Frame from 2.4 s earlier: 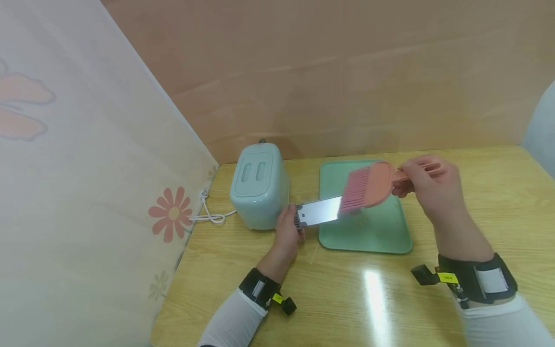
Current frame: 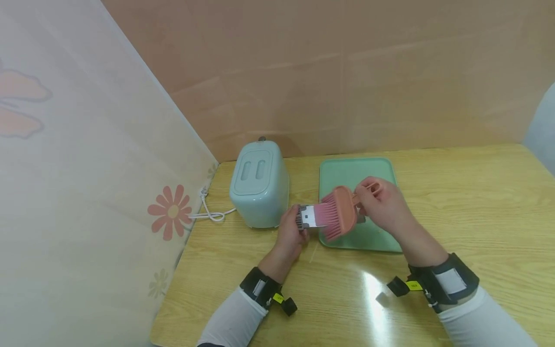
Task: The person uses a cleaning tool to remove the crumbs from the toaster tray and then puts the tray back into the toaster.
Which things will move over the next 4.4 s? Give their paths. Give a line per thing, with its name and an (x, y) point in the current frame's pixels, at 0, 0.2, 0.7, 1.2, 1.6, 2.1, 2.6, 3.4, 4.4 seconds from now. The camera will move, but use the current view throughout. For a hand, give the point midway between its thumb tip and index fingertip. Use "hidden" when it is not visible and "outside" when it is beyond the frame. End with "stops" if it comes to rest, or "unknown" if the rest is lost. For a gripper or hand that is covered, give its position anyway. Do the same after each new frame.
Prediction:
silver metal crumb tray: (312, 216) (314, 215) (325, 213) (324, 212) (323, 211) (323, 211) (321, 210) (321, 208) (323, 203)
pink hand brush: (343, 210) (347, 209) (360, 205) (364, 202) (370, 201) (374, 200) (376, 202) (375, 205) (381, 202)
left hand: (306, 207) (305, 207) (303, 206) (302, 205) (301, 205) (300, 204) (299, 204) (298, 204) (294, 203)
right hand: (363, 193) (366, 191) (380, 185) (386, 185) (396, 185) (401, 184) (406, 184) (406, 184) (410, 175)

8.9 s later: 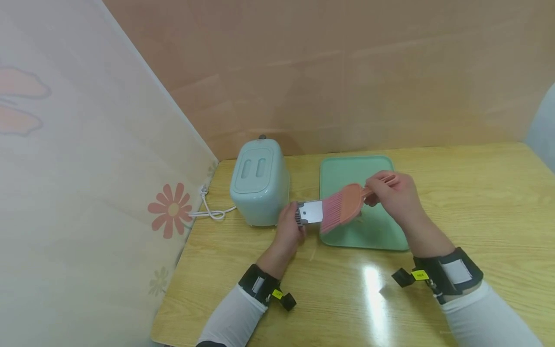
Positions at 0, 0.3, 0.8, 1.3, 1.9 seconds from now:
pink hand brush: (349, 203) (358, 197) (368, 194) (372, 197) (391, 199)
right hand: (373, 183) (382, 179) (394, 175) (397, 176) (411, 176)

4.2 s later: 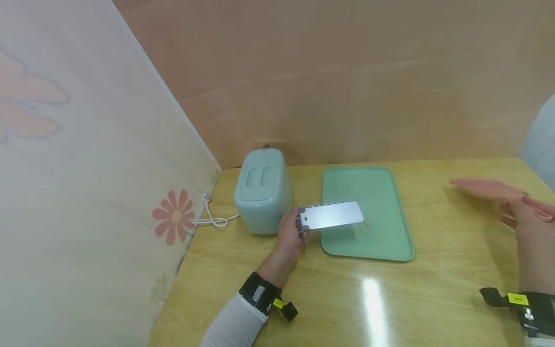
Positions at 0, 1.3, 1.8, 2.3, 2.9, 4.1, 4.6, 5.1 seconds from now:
silver metal crumb tray: (330, 215) (330, 215) (330, 215) (330, 214) (332, 208) (332, 199) (332, 199) (340, 193)
pink hand brush: (496, 191) (483, 204) stops
left hand: (305, 210) (305, 208) (305, 209) (305, 209) (305, 207) (320, 209) (333, 222) (331, 218)
right hand: (529, 197) (513, 225) unknown

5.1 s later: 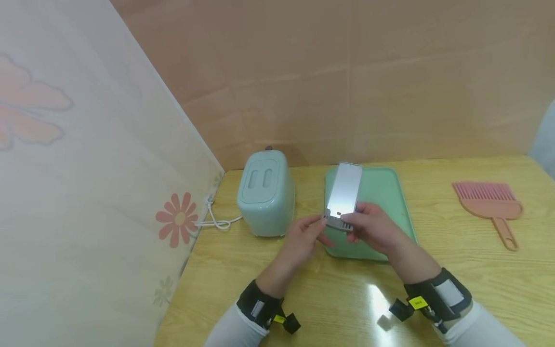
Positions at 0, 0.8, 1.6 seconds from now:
left hand: (334, 221) (279, 198) unknown
right hand: (346, 220) (339, 229) unknown

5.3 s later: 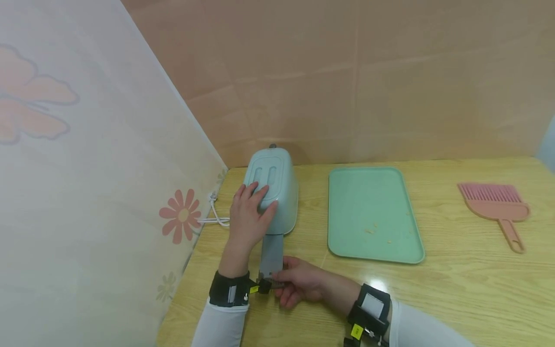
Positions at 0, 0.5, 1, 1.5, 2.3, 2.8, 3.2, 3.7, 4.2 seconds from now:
silver metal crumb tray: (271, 256) (271, 253) (270, 252) (270, 252) (270, 247) (269, 245) stops
right hand: (274, 278) (275, 277) (275, 273) (276, 269) (279, 258) (278, 254) (279, 249) stops

